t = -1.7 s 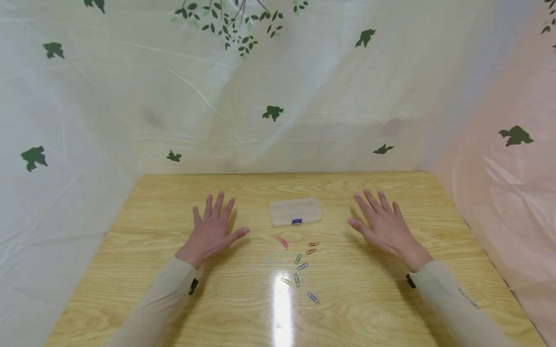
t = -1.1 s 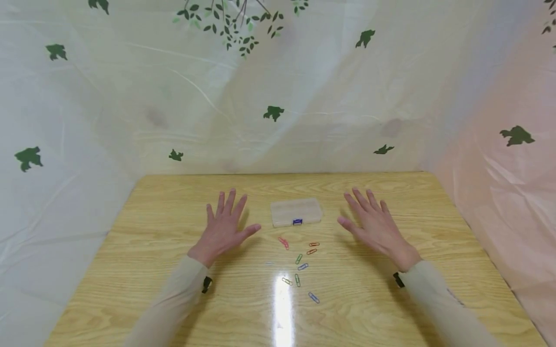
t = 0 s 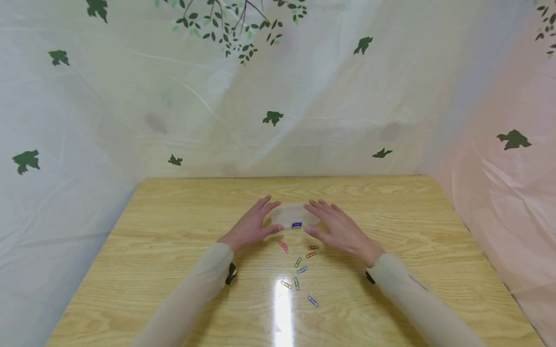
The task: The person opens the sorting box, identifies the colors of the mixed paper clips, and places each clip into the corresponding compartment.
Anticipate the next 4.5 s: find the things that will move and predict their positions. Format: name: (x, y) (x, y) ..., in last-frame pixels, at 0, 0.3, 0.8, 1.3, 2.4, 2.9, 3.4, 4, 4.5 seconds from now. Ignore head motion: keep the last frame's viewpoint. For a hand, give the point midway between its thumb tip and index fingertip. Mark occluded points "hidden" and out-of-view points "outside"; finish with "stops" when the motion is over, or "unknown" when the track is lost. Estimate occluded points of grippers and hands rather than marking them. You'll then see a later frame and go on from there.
right hand: (306, 217) (303, 218) (302, 221) (302, 227) stops

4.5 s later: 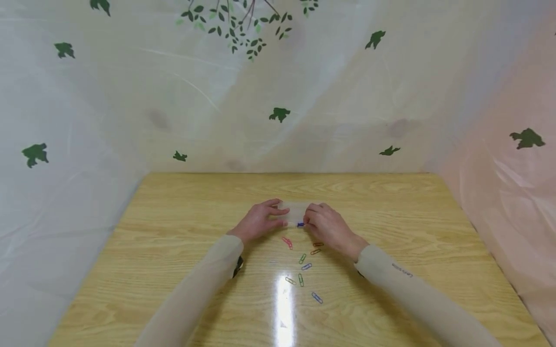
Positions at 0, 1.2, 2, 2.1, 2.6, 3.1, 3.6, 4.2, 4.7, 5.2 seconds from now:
right hand: (306, 227) (318, 221) (324, 202) (326, 197) (327, 186) (326, 182) (326, 181) (331, 179) (332, 195) (328, 220)

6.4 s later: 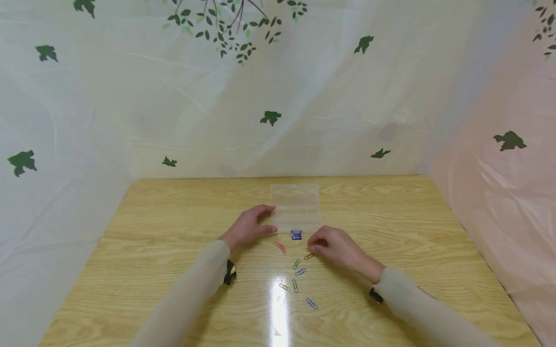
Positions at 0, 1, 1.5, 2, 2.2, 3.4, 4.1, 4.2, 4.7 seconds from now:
red paper clip: (310, 250) (311, 250) (311, 247) (313, 234) (313, 229) (309, 221) (308, 226) stops
right hand: (311, 247) (313, 251) (314, 247) (315, 236) (314, 231) (311, 222) stops

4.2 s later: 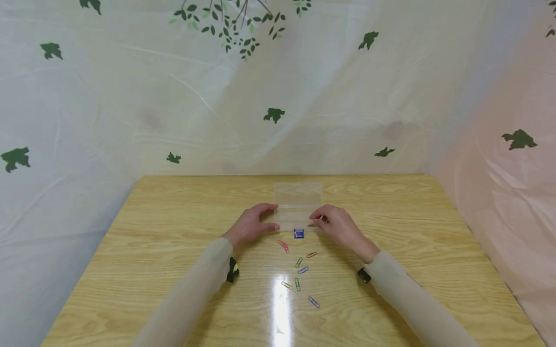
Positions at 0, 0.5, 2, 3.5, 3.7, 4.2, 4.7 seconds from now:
red paper clip: (312, 254) (312, 254) (312, 254) (311, 256) (311, 257) (311, 253) (313, 243)
right hand: (313, 222) (316, 223) (308, 250) (313, 257) (313, 257) (312, 254) (316, 244)

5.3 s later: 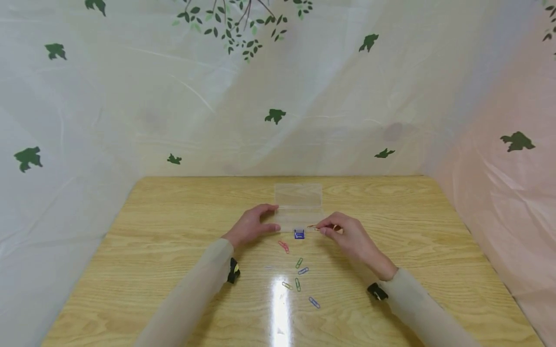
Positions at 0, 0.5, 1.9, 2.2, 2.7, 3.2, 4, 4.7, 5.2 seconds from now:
right hand: (319, 229) (319, 222) (311, 221) (312, 222) (315, 221) (313, 231) (306, 251) (302, 257) (298, 265)

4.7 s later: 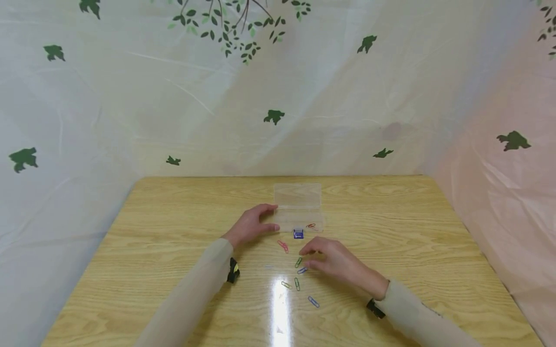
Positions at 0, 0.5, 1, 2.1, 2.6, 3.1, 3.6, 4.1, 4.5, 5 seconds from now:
blue paper clip: (302, 270) (302, 270) (301, 270) (304, 261) (308, 240) (313, 225) (320, 213) (318, 209) (316, 208) (316, 213)
right hand: (304, 260) (300, 268) (302, 271) (307, 259) (310, 242) (315, 227) (322, 215) (322, 209) (319, 209) (319, 213)

